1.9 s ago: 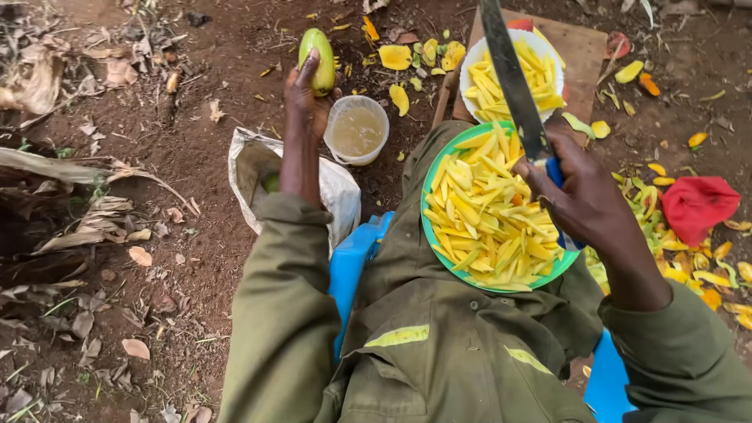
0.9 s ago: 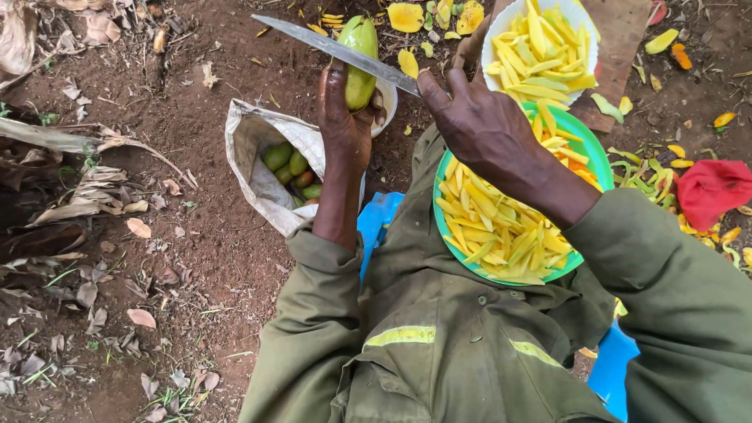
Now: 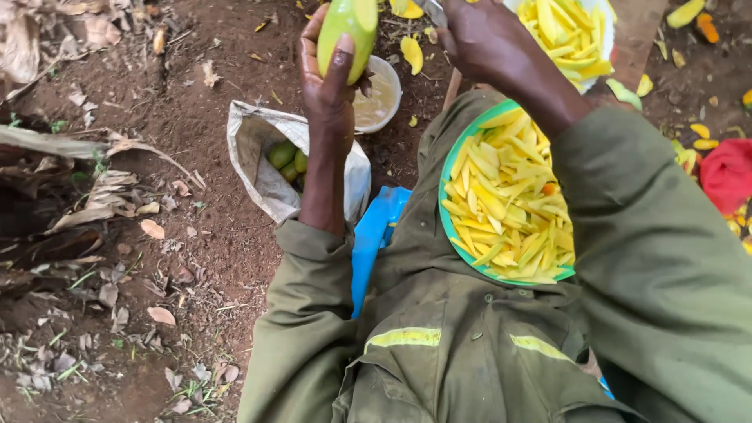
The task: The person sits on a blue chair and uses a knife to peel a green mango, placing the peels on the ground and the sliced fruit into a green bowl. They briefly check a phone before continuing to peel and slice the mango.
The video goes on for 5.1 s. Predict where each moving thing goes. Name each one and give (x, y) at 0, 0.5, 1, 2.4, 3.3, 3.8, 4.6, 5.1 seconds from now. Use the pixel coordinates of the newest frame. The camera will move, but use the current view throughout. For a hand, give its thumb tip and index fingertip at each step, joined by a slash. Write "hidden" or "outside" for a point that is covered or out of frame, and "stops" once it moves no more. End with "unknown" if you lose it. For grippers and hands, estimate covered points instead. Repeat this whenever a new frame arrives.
green mango: (348, 35) (369, 49) (356, 60) (364, 61) (334, 39) (393, 55) (350, 54) (377, 77)
large knife with blue handle: (434, 12) (360, 69) (343, 61) (336, 56) (353, 36) (365, 22) (360, 38) (357, 46)
left hand: (348, 46)/(328, 12) (398, 78)/(351, 27) (384, 81)/(337, 46) (393, 80)/(343, 41) (367, 64)/(311, 21) (395, 72)/(389, 39) (327, 63)/(350, 49) (347, 78)/(364, 70)
right hand: (436, 33)/(447, 18) (444, 94)/(425, 71) (419, 76)/(406, 56) (416, 54)/(406, 46) (475, 16)/(482, 9) (450, 66)/(447, 41) (453, 50)/(452, 28) (432, 81)/(430, 59)

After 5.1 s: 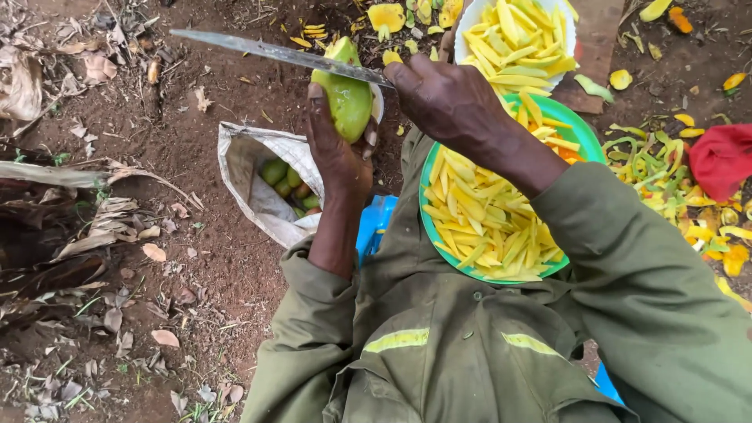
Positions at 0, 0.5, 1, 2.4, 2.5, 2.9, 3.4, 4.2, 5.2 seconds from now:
green mango: (344, 90) (336, 76) (347, 85) (346, 79) (344, 79) (332, 70) (346, 80) (345, 79) (310, 72)
large knife with blue handle: (323, 63) (318, 13) (319, 76) (337, 57) (334, 56) outside (349, 66) (334, 98) (386, 3)
left hand: (314, 93)/(334, 85) (339, 86)/(330, 74) (361, 94)/(339, 76) (366, 86)/(352, 80) (359, 85)/(346, 85) (363, 88)/(309, 54) (370, 96)/(318, 68) (380, 103)/(323, 49) (338, 83)/(279, 52)
right hand: (397, 91)/(394, 70) (413, 61)/(408, 58) (392, 75)/(388, 66) (393, 58)/(408, 54) (390, 49)/(395, 40) (451, 45)/(463, 59) (415, 58)/(416, 51) (406, 100)/(401, 90) (435, 27)/(428, 30)

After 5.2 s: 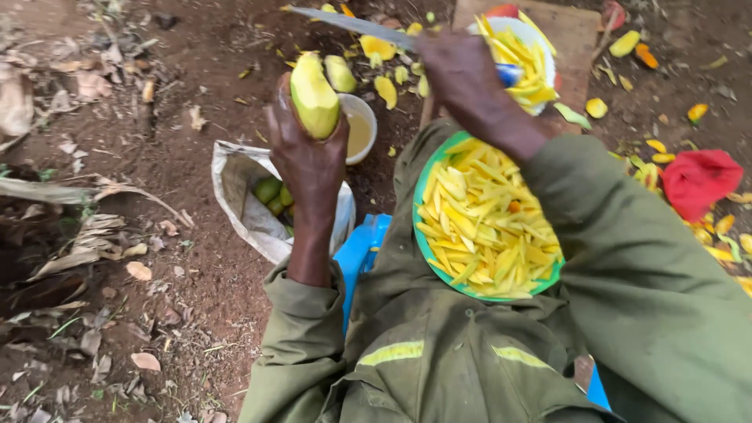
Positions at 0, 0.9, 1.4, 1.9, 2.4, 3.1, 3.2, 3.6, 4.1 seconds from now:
green mango: (314, 95) (360, 103) (354, 105) (325, 98) (350, 98) (356, 105) (362, 106) (363, 110) (343, 100)
large knife with blue handle: (385, 34) (350, 102) (353, 90) (406, 31) (336, 107) (367, 82) (371, 79) (365, 87) (454, 29)
left hand: (340, 106)/(286, 76) (398, 123)/(331, 91) (383, 119)/(332, 92) (361, 113)/(310, 87) (381, 121)/(337, 79) (384, 121)/(339, 85) (386, 120)/(338, 87) (388, 121)/(343, 98) (381, 120)/(327, 76)
right hand: (431, 57)/(424, 60) (419, 105)/(418, 97) (412, 86)/(421, 83) (458, 55)/(470, 69) (410, 107)/(399, 98) (472, 64)/(479, 76) (443, 107)/(448, 102) (429, 91)/(434, 89) (462, 66)/(481, 64)

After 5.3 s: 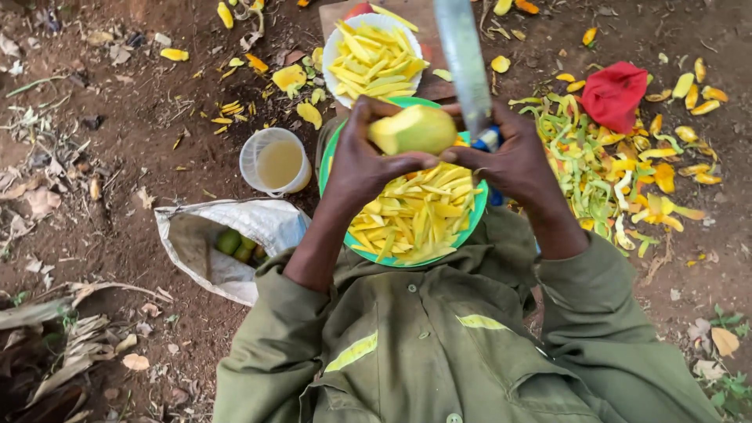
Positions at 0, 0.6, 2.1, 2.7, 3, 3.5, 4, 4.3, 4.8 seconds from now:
green mango: (412, 130) (496, 81) (564, 25) (506, 72) (487, 87) (451, 131) (441, 149) (445, 149) (455, 148)
large knife with blue handle: (469, 76) (537, 60) (562, 93) (578, 57) (547, 59) (455, 81) (432, 101) (434, 105) (450, 95)
left hand: (432, 169)/(393, 111) (515, 119)/(491, 66) (562, 54)/outside (511, 95)/(515, 38) (504, 123)/(496, 55) (457, 159)/(462, 116) (441, 160)/(451, 144) (453, 161)/(462, 141) (469, 181)/(464, 133)
right hand: (438, 158)/(451, 113) (557, 94)/(562, 85) (566, 117)/(569, 124) (550, 102)/(560, 82) (510, 125)/(537, 94) (469, 155)/(472, 113) (462, 165)/(492, 143) (466, 157)/(499, 147) (466, 164)/(493, 147)

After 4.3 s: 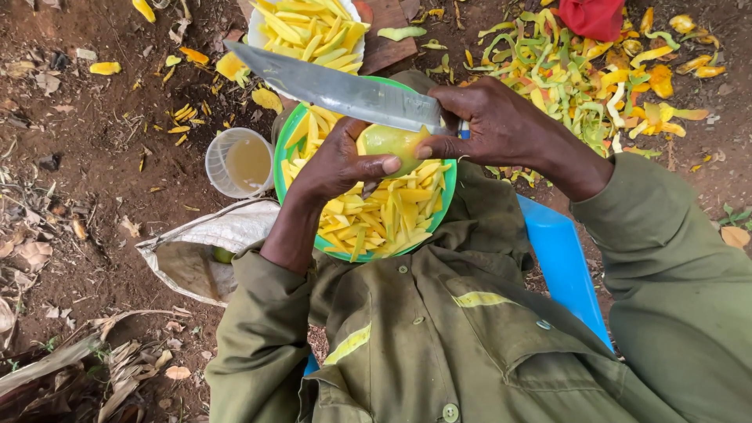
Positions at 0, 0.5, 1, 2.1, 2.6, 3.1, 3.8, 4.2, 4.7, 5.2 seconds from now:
green mango: (392, 147) (403, 142) (403, 134) (395, 138) (386, 156) (380, 154) (357, 152) (354, 158) (377, 190) (377, 191)
large knife with blue handle: (367, 100) (385, 80) (396, 73) (373, 91) (364, 106) (356, 104) (353, 115) (606, 102) (351, 129) (347, 143)
left hand: (401, 163)/(411, 129) (425, 178)/(411, 119) (427, 175)/(400, 106) (428, 159)/(395, 111) (364, 129)/(374, 115) (356, 132)/(361, 113) (324, 128)/(369, 109) (331, 149)/(370, 125) (352, 171)/(376, 156) (359, 169)/(378, 153)
right hand: (416, 152)/(452, 130) (420, 157)/(449, 126) (411, 154)/(450, 119) (413, 143)/(428, 150) (386, 169)/(408, 144) (376, 170)/(403, 161) (390, 168)/(393, 178) (686, 69)/(610, 86) (391, 206)/(411, 162) (388, 205)/(406, 165)

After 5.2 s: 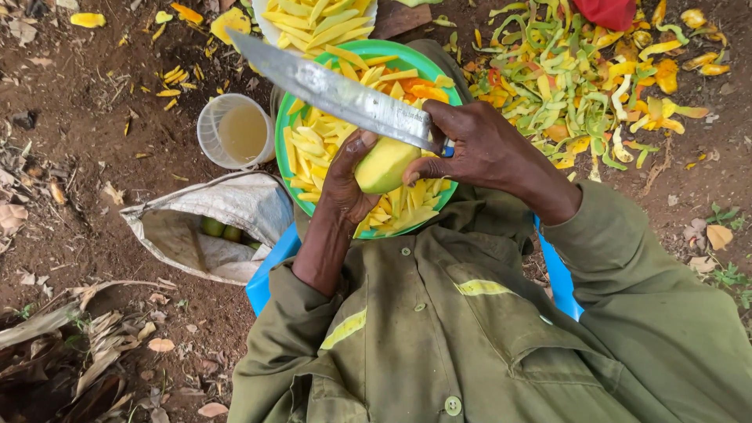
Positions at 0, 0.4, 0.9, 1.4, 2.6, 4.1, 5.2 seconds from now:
green mango: (387, 162) (387, 156) (393, 153) (391, 150) (392, 150) (387, 147) (371, 143)
large knife with blue handle: (362, 105) (366, 102) (372, 99) (370, 98) (376, 88) (370, 99) (602, 114)
left hand: (370, 137)/(390, 121) (373, 131)/(385, 117) (375, 122)/(384, 112) (374, 121)/(380, 116) (378, 116)/(384, 102) (371, 114)/(384, 117) (346, 112)/(386, 110)
right hand: (402, 174)/(422, 134) (404, 155)/(424, 137) (403, 151)/(425, 142) (403, 152)/(427, 136) (419, 151)/(434, 152) (399, 160)/(421, 149) (605, 84)/(594, 107)

